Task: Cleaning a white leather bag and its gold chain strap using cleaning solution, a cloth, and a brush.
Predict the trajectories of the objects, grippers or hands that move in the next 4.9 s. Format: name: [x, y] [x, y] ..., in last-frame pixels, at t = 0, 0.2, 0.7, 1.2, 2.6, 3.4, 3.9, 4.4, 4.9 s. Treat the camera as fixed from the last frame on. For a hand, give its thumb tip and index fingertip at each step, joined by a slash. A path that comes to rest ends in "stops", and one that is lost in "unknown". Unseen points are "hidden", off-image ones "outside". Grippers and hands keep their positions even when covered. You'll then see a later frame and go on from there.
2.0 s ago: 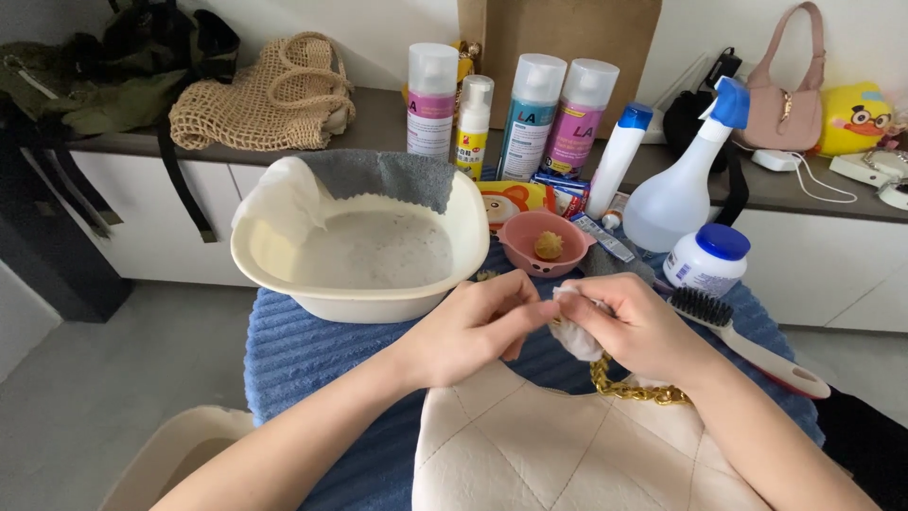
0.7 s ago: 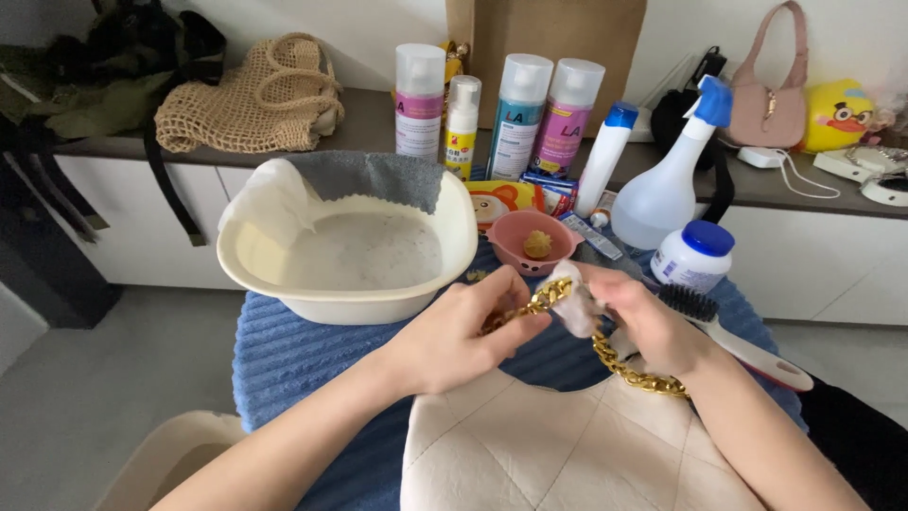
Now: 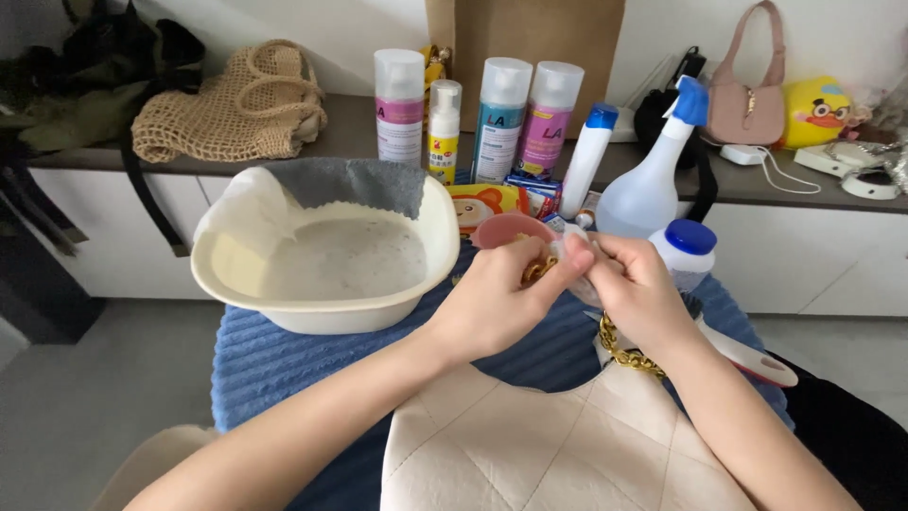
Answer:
white quilted leather bag with gold chain: [553, 447] [551, 446] [551, 443] [542, 436] [548, 426] stops
small white wiping cloth: [576, 261] [564, 268] [567, 271] [569, 255] [555, 268] [540, 271] [545, 268] [563, 258] [559, 258]
left hand: [575, 256]/[551, 282] [559, 256]/[535, 286] [544, 246]/[535, 289] [533, 231]/[533, 268] [528, 242]/[524, 272] [513, 241]/[518, 272] [503, 223]/[515, 255] [508, 227]/[517, 267] [550, 266]/[544, 302]
right hand: [574, 237]/[581, 287] [564, 239]/[558, 277] [559, 251]/[545, 277] [561, 251]/[566, 249] [573, 236]/[529, 258] [531, 266]/[521, 276] [541, 260]/[524, 266] [567, 241]/[560, 271] [556, 257]/[551, 254]

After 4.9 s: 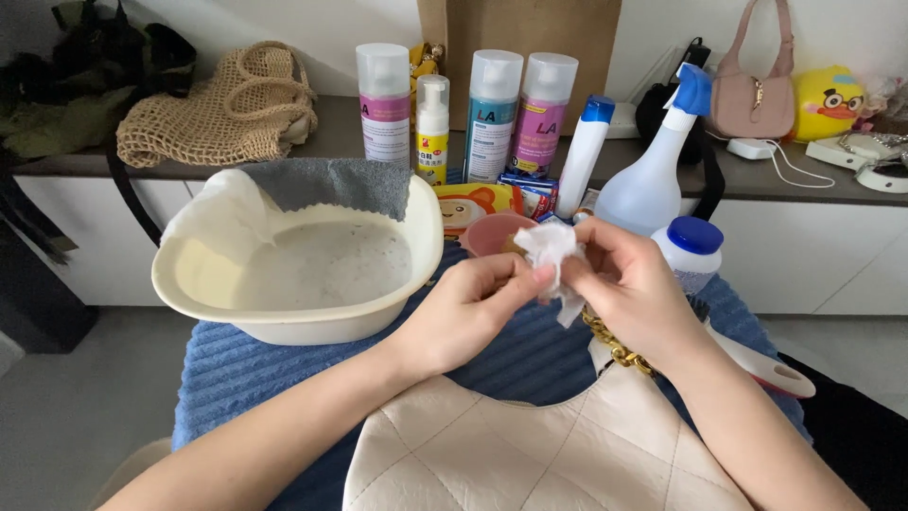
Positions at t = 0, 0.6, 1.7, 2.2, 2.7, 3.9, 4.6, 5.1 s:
small white wiping cloth: [552, 260] [551, 276] [539, 289] [539, 289] [534, 282] [537, 283] [560, 288] [576, 244]
left hand: [541, 269]/[534, 308] [523, 263]/[530, 302] [510, 245]/[522, 280] [508, 236]/[518, 279] [490, 227]/[504, 268] [503, 221]/[517, 266] [532, 247]/[535, 287] [528, 253]/[532, 291]
right hand: [549, 259]/[544, 256] [556, 270]/[536, 282] [534, 277]/[535, 308] [543, 282]/[527, 300] [524, 272]/[520, 288] [541, 279]/[515, 266] [548, 248]/[527, 255] [597, 217]/[575, 212]

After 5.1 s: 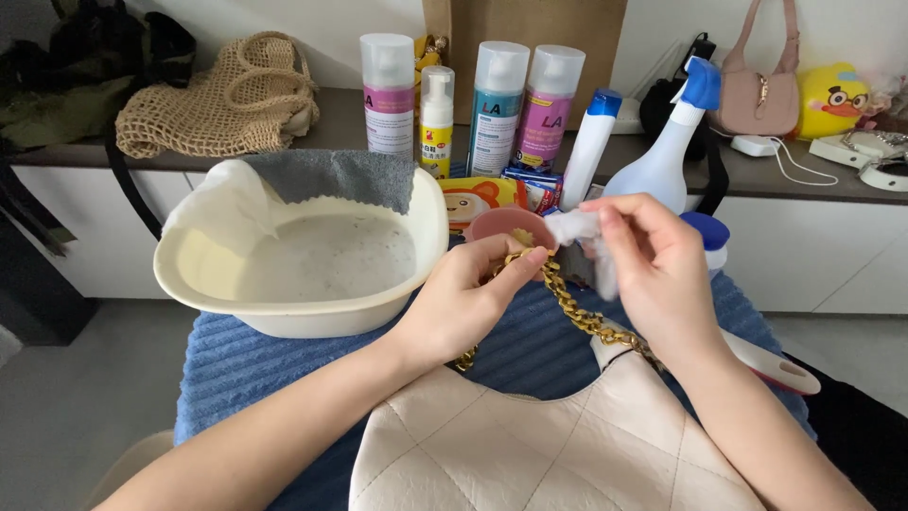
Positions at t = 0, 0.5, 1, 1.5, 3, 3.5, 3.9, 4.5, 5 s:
small white wiping cloth: [585, 238] [566, 258] [544, 275] [540, 270] [561, 277] [566, 291] [588, 283] [562, 270] [565, 289]
left hand: [536, 246]/[539, 285] [533, 238]/[542, 266] [528, 243]/[534, 269] [518, 233]/[523, 265] [500, 220]/[515, 245] [495, 219]/[511, 245] [494, 216]/[509, 252] [555, 294]/[543, 261] [538, 290]/[536, 277]
right hand: [606, 210]/[584, 205] [602, 268]/[544, 222] [547, 263]/[532, 254] [554, 270]/[530, 243] [567, 263]/[548, 252] [585, 270]/[566, 291] [585, 250]/[603, 294] [558, 276]/[567, 269] [553, 264]/[552, 268]

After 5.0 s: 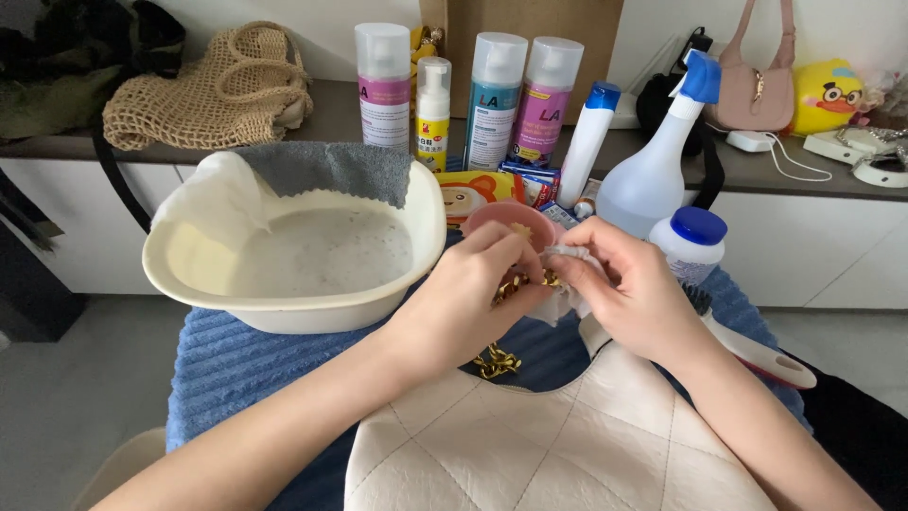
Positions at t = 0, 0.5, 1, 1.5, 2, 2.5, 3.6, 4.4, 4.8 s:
small white wiping cloth: [565, 284] [565, 276] [556, 297] [547, 287] [548, 257] [584, 251] [561, 243] [555, 274] [560, 277]
left hand: [538, 285]/[536, 272] [531, 268]/[530, 265] [529, 259]/[523, 263] [523, 253]/[525, 255] [522, 259]/[525, 255] [523, 248]/[515, 250] [539, 263]/[529, 255] [536, 274]/[527, 272] [521, 267]/[531, 263]
right hand: [553, 259]/[552, 263] [570, 253]/[561, 268] [559, 272]/[541, 253] [556, 287]/[564, 304] [542, 273]/[544, 258] [620, 259]/[632, 281] [569, 276]/[572, 262] [547, 299]/[553, 294] [555, 295]/[559, 290]

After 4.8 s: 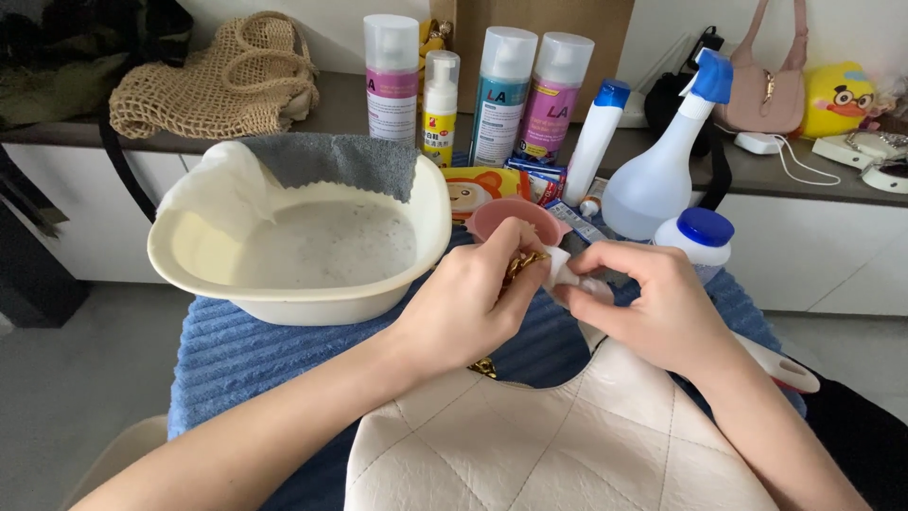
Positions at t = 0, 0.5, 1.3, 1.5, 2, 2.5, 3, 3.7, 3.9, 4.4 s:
white quilted leather bag with gold chain: [546, 440] [541, 442] [539, 443] [534, 443] [552, 452] [536, 478] outside outside outside outside
small white wiping cloth: [566, 273] [562, 266] [575, 258] [566, 278] [569, 309] [622, 278] [611, 284] [728, 341] [687, 366] [717, 389]
left hand: [527, 262]/[537, 257] [533, 257]/[541, 252] [528, 246]/[530, 243] [528, 247]/[526, 246] [536, 247]/[525, 246] [520, 229]/[511, 243] [550, 293]/[536, 286] [395, 379]/[388, 338] [401, 407]/[400, 337] outside/[419, 373]
right hand: [560, 291]/[565, 286] [554, 283]/[565, 284] [585, 253]/[567, 257] [583, 274]/[565, 269] [579, 293]/[568, 293] [638, 282]/[614, 266] [621, 296]/[620, 281] [712, 339]/[714, 330] [678, 372]/[647, 358] [732, 393]/[698, 381]

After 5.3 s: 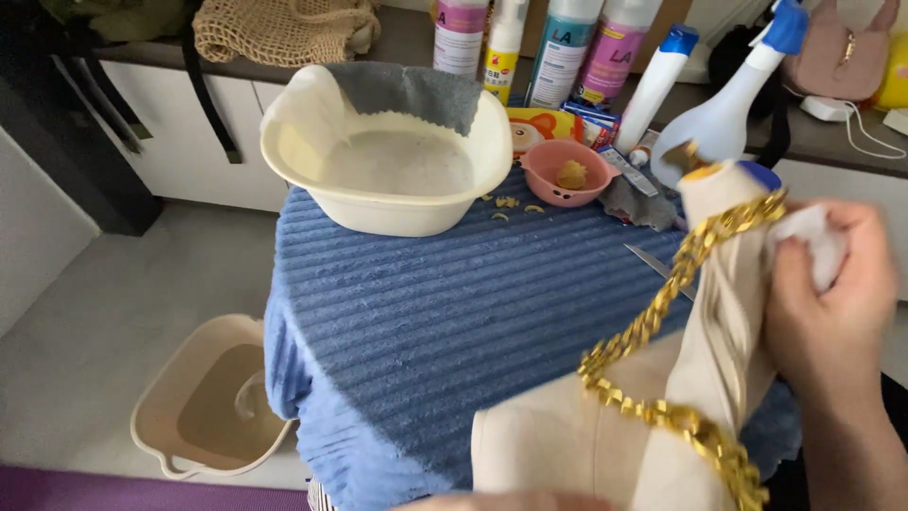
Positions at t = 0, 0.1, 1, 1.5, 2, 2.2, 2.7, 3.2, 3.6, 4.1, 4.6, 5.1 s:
white quilted leather bag with gold chain: [645, 412] [637, 402] [584, 330] [584, 330] [584, 330] [584, 330] [584, 330] [539, 341] [533, 338] [536, 362] [528, 378] [500, 339]
small white wiping cloth: [812, 241] [817, 222] [636, 262] [203, 253] [230, 412] [227, 401] stops
gray cloth: [445, 99] [445, 99] [445, 99] [445, 99] [445, 99] [445, 99] [445, 99] [437, 97] [457, 62] [478, 64] [440, 82] [440, 103]
left hand: [529, 489]/[579, 486] [540, 504]/[603, 510] [475, 347]/[451, 278] [174, 289]/[162, 295] [224, 394]/[228, 400] [149, 283]/[159, 285] [384, 204]/[381, 222] [418, 290]/[448, 306] [425, 291]/[448, 315] [418, 279]/[434, 313] [431, 282]/[440, 312] [439, 296]/[441, 322]
right hand: [797, 238]/[803, 213] [806, 214]/[815, 190] [649, 276]/[644, 254] [619, 407]/[557, 366] [687, 406]/[613, 370] [717, 403]/[727, 350] [621, 291]/[602, 244] [453, 111]/[429, 64] [452, 58]/[474, 63] [474, 68]/[479, 52] [447, 76]/[445, 75] [439, 86]/[438, 82]

